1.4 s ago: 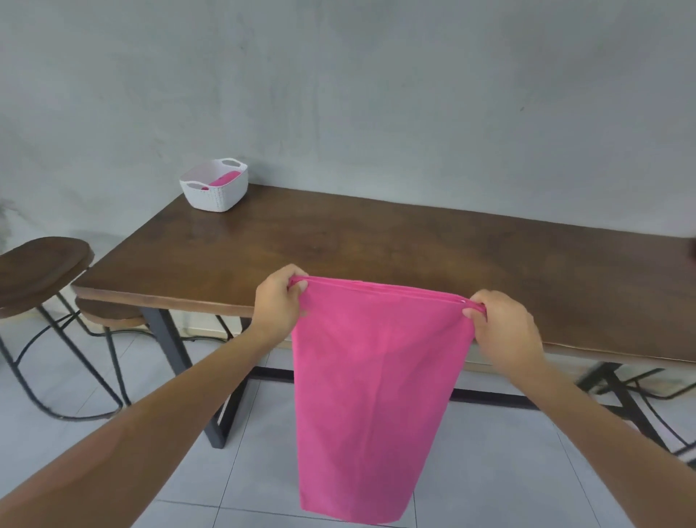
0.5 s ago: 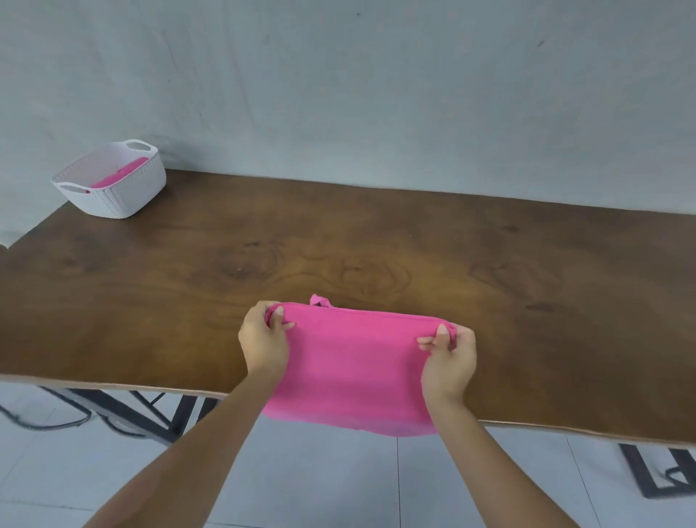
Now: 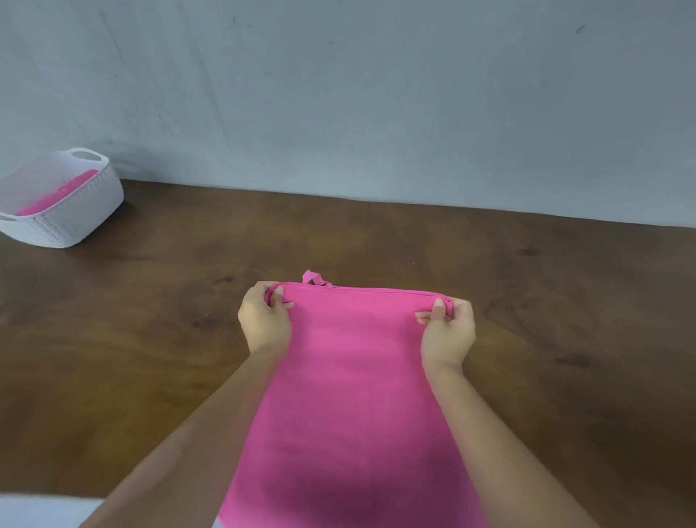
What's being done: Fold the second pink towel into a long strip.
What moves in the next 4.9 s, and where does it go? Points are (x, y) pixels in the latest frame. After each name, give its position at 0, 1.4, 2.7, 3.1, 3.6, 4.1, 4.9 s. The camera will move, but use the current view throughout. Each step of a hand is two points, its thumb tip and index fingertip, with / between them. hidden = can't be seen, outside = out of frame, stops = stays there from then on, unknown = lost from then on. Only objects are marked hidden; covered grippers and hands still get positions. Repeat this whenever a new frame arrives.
pink towel: (357, 435) (348, 314) (351, 374) (360, 394) (359, 401) (317, 411) (277, 409)
left hand: (273, 292)/(285, 290) (359, 215)/(354, 211) (432, 325)/(427, 313) (455, 324)/(434, 319) (418, 307)/(431, 293) (376, 278)/(410, 249) (313, 383)/(329, 333)
right hand: (443, 304)/(438, 305) (398, 258)/(410, 243) (465, 513)/outside outside outside outside outside

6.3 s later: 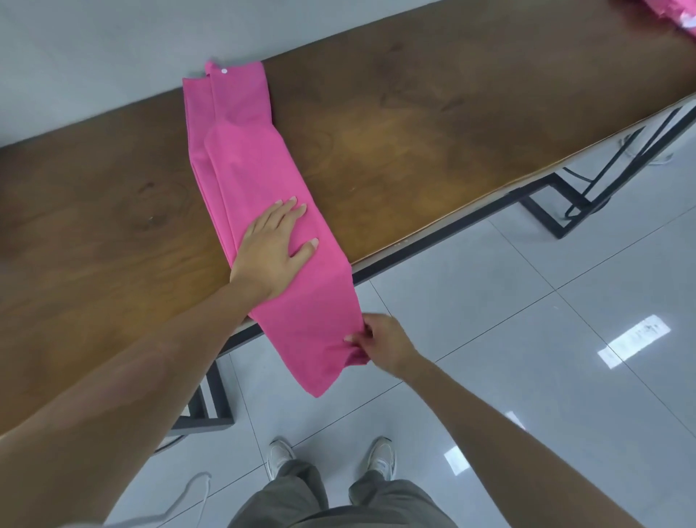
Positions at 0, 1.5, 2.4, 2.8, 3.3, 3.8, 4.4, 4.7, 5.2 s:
pink towel: (288, 234) (268, 220) (265, 195) (262, 192) (243, 173) (203, 119) (289, 191) (289, 183) (262, 325)
left hand: (312, 237)/(300, 203) (209, 117)/(203, 117) (214, 59)/(214, 75) (186, 80)/(186, 97) (187, 52)/(181, 62) outside (288, 135)/(310, 126) (309, 214)/(315, 208) (272, 461)/(270, 450)
right hand: (351, 338)/(350, 339) (337, 166)/(329, 166) (295, 107)/(284, 104) (290, 112)/(276, 108) (304, 100)/(291, 97) outside (399, 102)/(383, 78) (433, 198)/(406, 180) (391, 396)/(393, 392)

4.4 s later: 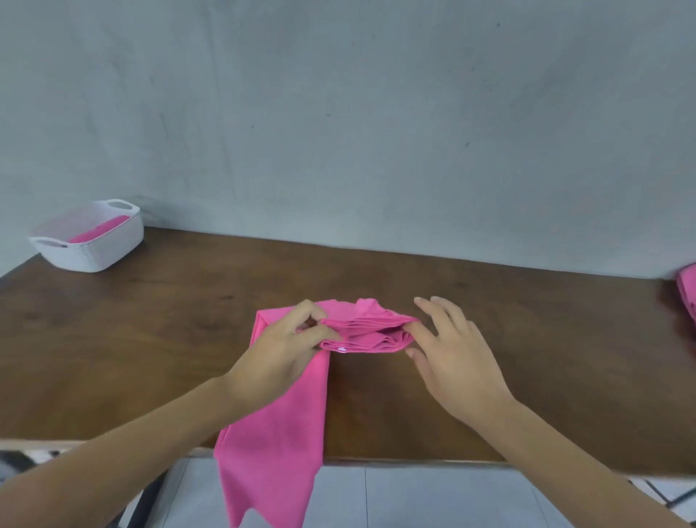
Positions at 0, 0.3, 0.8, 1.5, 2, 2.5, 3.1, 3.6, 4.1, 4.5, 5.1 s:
pink towel: (294, 386) (296, 381) (205, 490) outside hidden hidden hidden hidden hidden outside (187, 491)
left hand: (317, 346)/(338, 344) (294, 416)/(303, 412) outside outside outside outside outside outside outside outside (197, 376)/(192, 384)
right hand: (417, 353)/(412, 331) (416, 447)/(396, 419) outside outside outside outside outside outside outside outside (279, 388)/(272, 393)

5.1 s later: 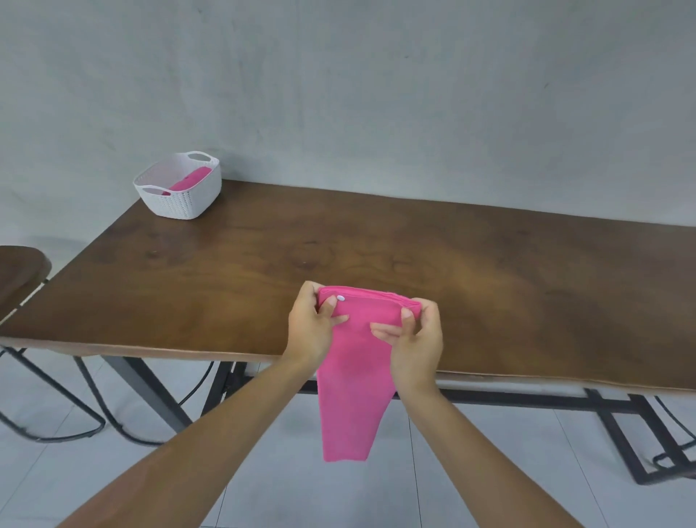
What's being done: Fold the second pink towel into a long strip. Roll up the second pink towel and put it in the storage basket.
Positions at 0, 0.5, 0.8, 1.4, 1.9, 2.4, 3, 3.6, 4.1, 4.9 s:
pink towel: (357, 376) (367, 349) (365, 351) (358, 298) (356, 263) (350, 280) (352, 307) (370, 309) (398, 290) (397, 280)
left hand: (331, 297)/(331, 301) (334, 294)/(340, 298) (337, 272)/(340, 275) (337, 216)/(339, 218) (343, 190)/(336, 185) (362, 194)/(358, 191) (386, 258)/(392, 242) (370, 256)/(354, 236) (371, 237)/(351, 222) (374, 227)/(351, 214)
right hand: (412, 303)/(402, 309) (401, 296)/(392, 300) (395, 274)/(388, 279) (383, 220)/(379, 219) (377, 197)/(384, 190) (355, 235)/(365, 229) (370, 313)/(387, 326) (430, 321)/(442, 336) (457, 274)/(479, 285) (437, 279)/(441, 259)

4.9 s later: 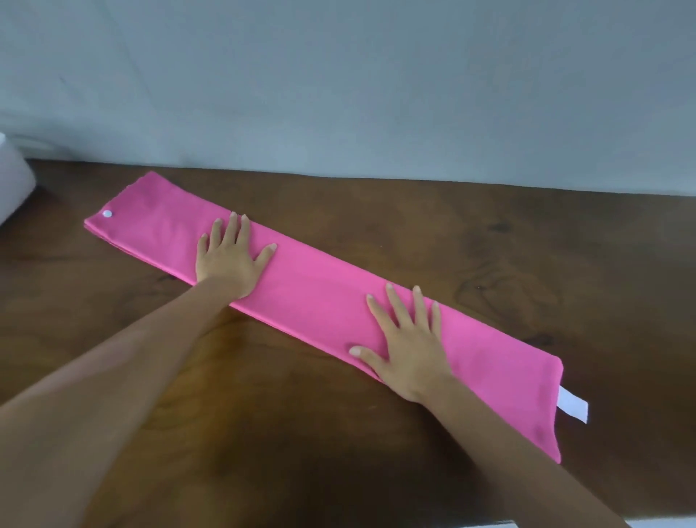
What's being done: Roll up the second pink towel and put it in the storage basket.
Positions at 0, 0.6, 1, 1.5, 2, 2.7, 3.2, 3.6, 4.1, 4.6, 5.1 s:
pink towel: (321, 299) (321, 299) (321, 299) (321, 299) (323, 305) (312, 313) (326, 327) (335, 330) stops
left hand: (271, 242)/(241, 217) (345, 302)/(318, 284) (402, 408)/(362, 374) (502, 519)/(458, 478) (595, 499)/(553, 471) (554, 494)/(565, 474) (566, 500)/(574, 507) (588, 520)/(598, 512) outside/(571, 500) (577, 509)/(582, 523) (569, 522)/(565, 502)
right hand: (354, 345)/(370, 295) (484, 433)/(469, 351) (487, 441)/(469, 348) (500, 462)/(494, 377) (552, 399)/(556, 394) (573, 407)/(557, 396) (589, 413)/(572, 417) (613, 424)/(604, 436) (615, 434)/(594, 436) (593, 419)/(605, 425) (590, 429)/(582, 424)

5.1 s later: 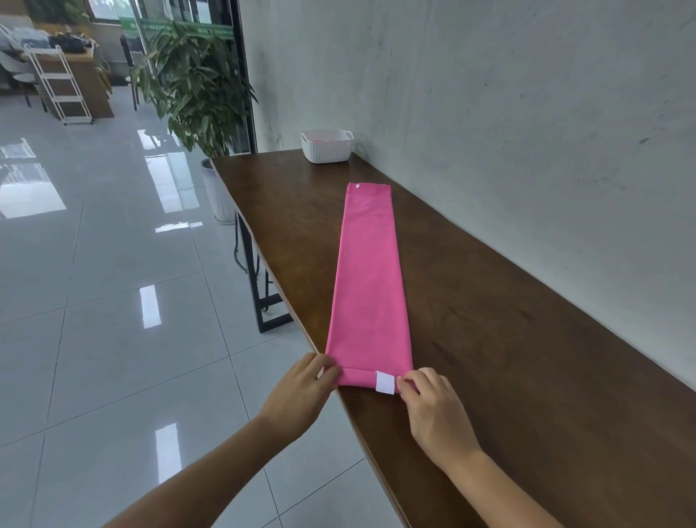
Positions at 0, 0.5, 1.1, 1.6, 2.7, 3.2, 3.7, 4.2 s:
pink towel: (370, 288) (369, 286) (368, 286) (366, 290) (365, 292) (366, 298) (366, 293) (366, 309)
left hand: (332, 397)/(340, 374) (334, 357)/(327, 357) (338, 375)/(337, 362) (336, 360)/(325, 363) (332, 360)/(332, 354) (338, 358)/(337, 352) (338, 358)/(341, 343) (340, 355)/(332, 361)
right hand: (404, 405)/(400, 386) (403, 372)/(403, 373) (404, 388)/(403, 370) (401, 365)/(398, 372) (397, 372)/(400, 361) (402, 358)/(406, 364) (392, 376)/(401, 361) (405, 375)/(404, 376)

